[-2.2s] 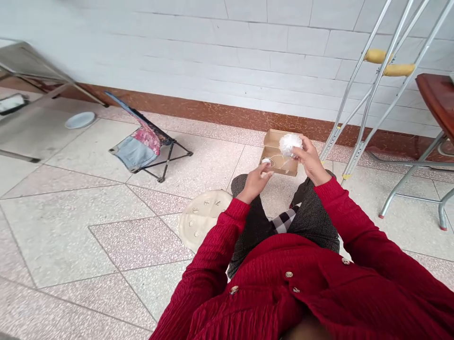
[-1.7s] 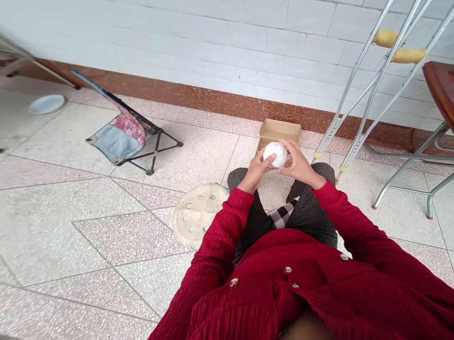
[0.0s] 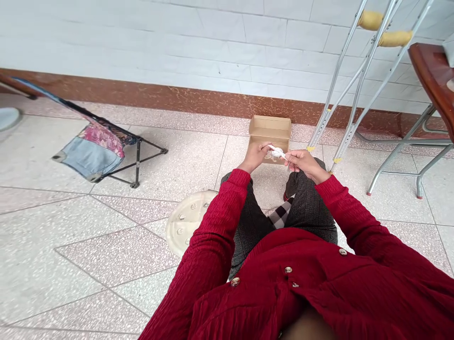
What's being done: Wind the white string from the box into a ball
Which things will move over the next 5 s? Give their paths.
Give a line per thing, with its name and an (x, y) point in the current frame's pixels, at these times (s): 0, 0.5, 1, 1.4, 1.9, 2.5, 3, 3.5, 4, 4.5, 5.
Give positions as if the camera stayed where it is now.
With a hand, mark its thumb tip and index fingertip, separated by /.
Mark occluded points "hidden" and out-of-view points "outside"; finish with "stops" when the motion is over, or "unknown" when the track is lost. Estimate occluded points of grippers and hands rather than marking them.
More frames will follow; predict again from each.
small white string coil: hidden hidden (287, 147) (277, 165) (276, 164) (279, 157) (280, 149) (277, 165) (275, 154) (276, 169) (275, 167)
left hand: (268, 147)/(274, 149) (267, 148)/(269, 154) (281, 169)/(281, 175) (273, 158)/(275, 166) (271, 165)/(272, 173) (274, 169)/(274, 178) (278, 175)/(277, 184) (269, 158)/(271, 167) (274, 173)/(274, 182) (272, 170)/(273, 178) (270, 177)/(271, 183)
right hand: (282, 156)/(282, 160) (287, 160)/(281, 158) (284, 147)/(281, 143) (280, 172)/(271, 166) (278, 184)/(272, 162) (282, 181)/(274, 155) (283, 178)/(274, 148) (287, 189)/(270, 170) (280, 180)/(270, 152) (281, 191)/(270, 168) (283, 189)/(271, 169)

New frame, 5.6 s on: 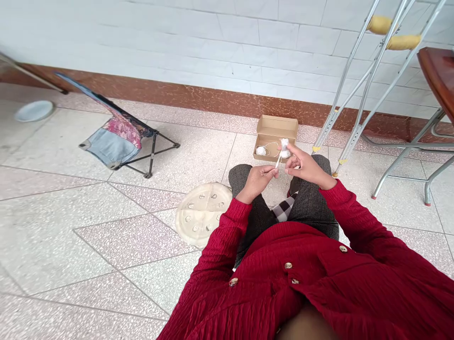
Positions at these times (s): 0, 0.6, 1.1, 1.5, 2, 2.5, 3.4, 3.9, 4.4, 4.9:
small white string coil: (284, 144) (284, 154) (277, 177) (285, 148) (287, 155) (285, 147) (291, 146) (286, 143) (290, 141) (287, 139)
left hand: (278, 169)/(278, 178) (280, 167)/(279, 178) (274, 162)/(273, 172) (280, 173)/(278, 183) (282, 168)/(280, 179) (278, 170)/(279, 178) (265, 163)/(269, 166) (282, 152)/(284, 151) (281, 158)/(282, 172) (276, 159)/(277, 159)
right hand: (284, 174)/(278, 145) (289, 177)/(278, 154) (286, 195)/(272, 179) (285, 176)/(279, 149) (295, 178)/(281, 159) (284, 173)/(277, 148) (290, 152)/(289, 151) (281, 152)/(282, 148) (287, 147)/(287, 146) (287, 146)/(283, 144)

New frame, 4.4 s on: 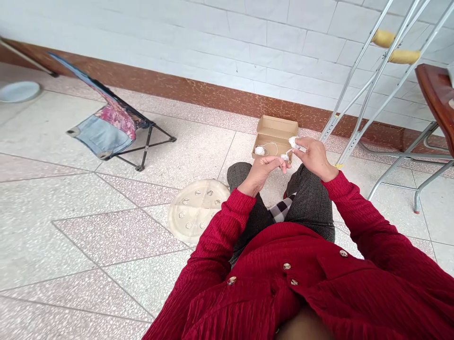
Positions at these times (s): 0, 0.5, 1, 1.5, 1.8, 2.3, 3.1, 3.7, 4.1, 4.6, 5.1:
small white string coil: (293, 143) (291, 140) (289, 142) (291, 141) (289, 142) (283, 161) (282, 163) (288, 148) (287, 160) (282, 166) (293, 139)
left hand: (285, 158)/(284, 172) (277, 159)/(278, 160) (283, 149)/(288, 160) (282, 163)/(282, 174) (276, 162)/(275, 174) (276, 149)/(274, 160) (279, 154)/(276, 163) (282, 165)/(279, 175) (280, 157)/(278, 166) (279, 159)/(275, 169) (286, 168)/(281, 179)
right hand: (290, 148)/(290, 147) (291, 147)/(286, 144) (290, 148)/(285, 148) (291, 147)/(286, 145) (289, 150)/(286, 148) (289, 172)/(277, 167) (286, 181)/(277, 168) (289, 172)/(282, 151) (299, 179)/(282, 162) (287, 186)/(276, 167) (290, 167)/(286, 140)

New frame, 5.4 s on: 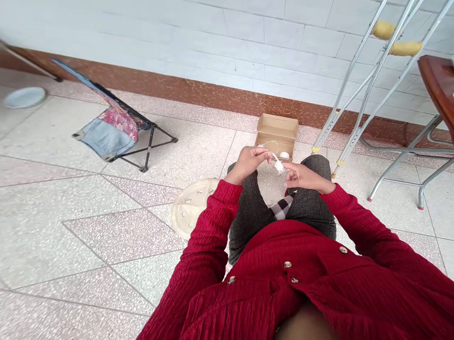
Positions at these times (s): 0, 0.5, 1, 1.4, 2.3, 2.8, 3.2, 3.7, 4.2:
small white string coil: (279, 167) (285, 147) (286, 144) (281, 171) (289, 157) (288, 154) (288, 155) (287, 160) (286, 158)
left hand: (274, 154)/(272, 163) (282, 165)/(279, 174) (286, 166)/(282, 175) (275, 156)/(273, 165) (286, 162)/(288, 149) (286, 155)/(287, 157) (285, 160)/(283, 148) (285, 165)/(288, 157) (286, 159)/(288, 162)
right hand: (284, 187)/(274, 169) (288, 171)/(280, 152) (287, 172)/(278, 147) (286, 186)/(278, 175) (286, 163)/(286, 164) (286, 157)/(286, 153) (287, 158)/(286, 154) (288, 164)/(285, 162) (290, 155)/(286, 153)

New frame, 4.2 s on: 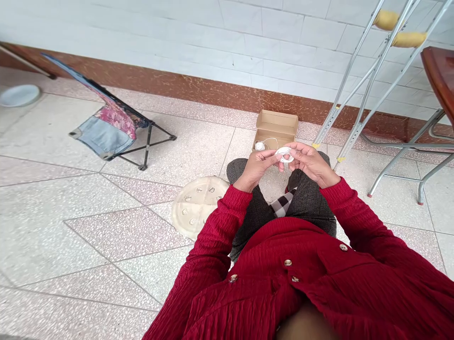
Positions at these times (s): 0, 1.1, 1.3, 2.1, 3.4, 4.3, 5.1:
small white string coil: (284, 155) (281, 159) (282, 160) (281, 153) (285, 175) (291, 162) (285, 165)
left hand: (284, 156)/(287, 159) (274, 153)/(275, 158) (278, 152)/(277, 160) (285, 162)/(282, 172) (279, 160)/(277, 169) (285, 165)/(282, 176) (280, 159)/(278, 169)
right hand: (289, 152)/(285, 150) (281, 159)/(283, 158) (286, 160)/(286, 158) (279, 152)/(283, 150) (286, 177)/(289, 172) (294, 165)/(295, 159) (289, 167)/(289, 161)

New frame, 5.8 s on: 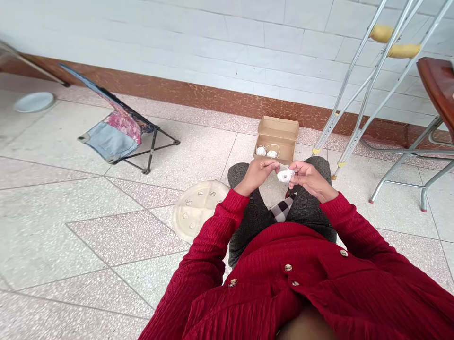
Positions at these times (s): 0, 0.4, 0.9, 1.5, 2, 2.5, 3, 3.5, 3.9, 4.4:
small white string coil: (285, 176) (290, 166) (287, 154) (282, 162) (279, 169) (280, 171) (289, 158) (283, 176) (291, 162) (291, 159)
left hand: (280, 165)/(279, 174) (281, 173)/(278, 183) (284, 174)/(280, 185) (282, 163)/(279, 174) (278, 160)/(278, 165) (283, 162)/(282, 168) (284, 181)/(279, 190) (281, 169)/(280, 176) (284, 182)/(279, 191) (287, 183)/(283, 193)
right hand: (287, 179)/(289, 173) (288, 168)/(291, 164) (287, 159)/(292, 154) (284, 166)/(287, 161) (280, 173)/(284, 168) (279, 175)/(277, 165) (288, 163)/(293, 158) (284, 183)/(287, 175) (293, 168)/(293, 164) (291, 167)/(295, 160)

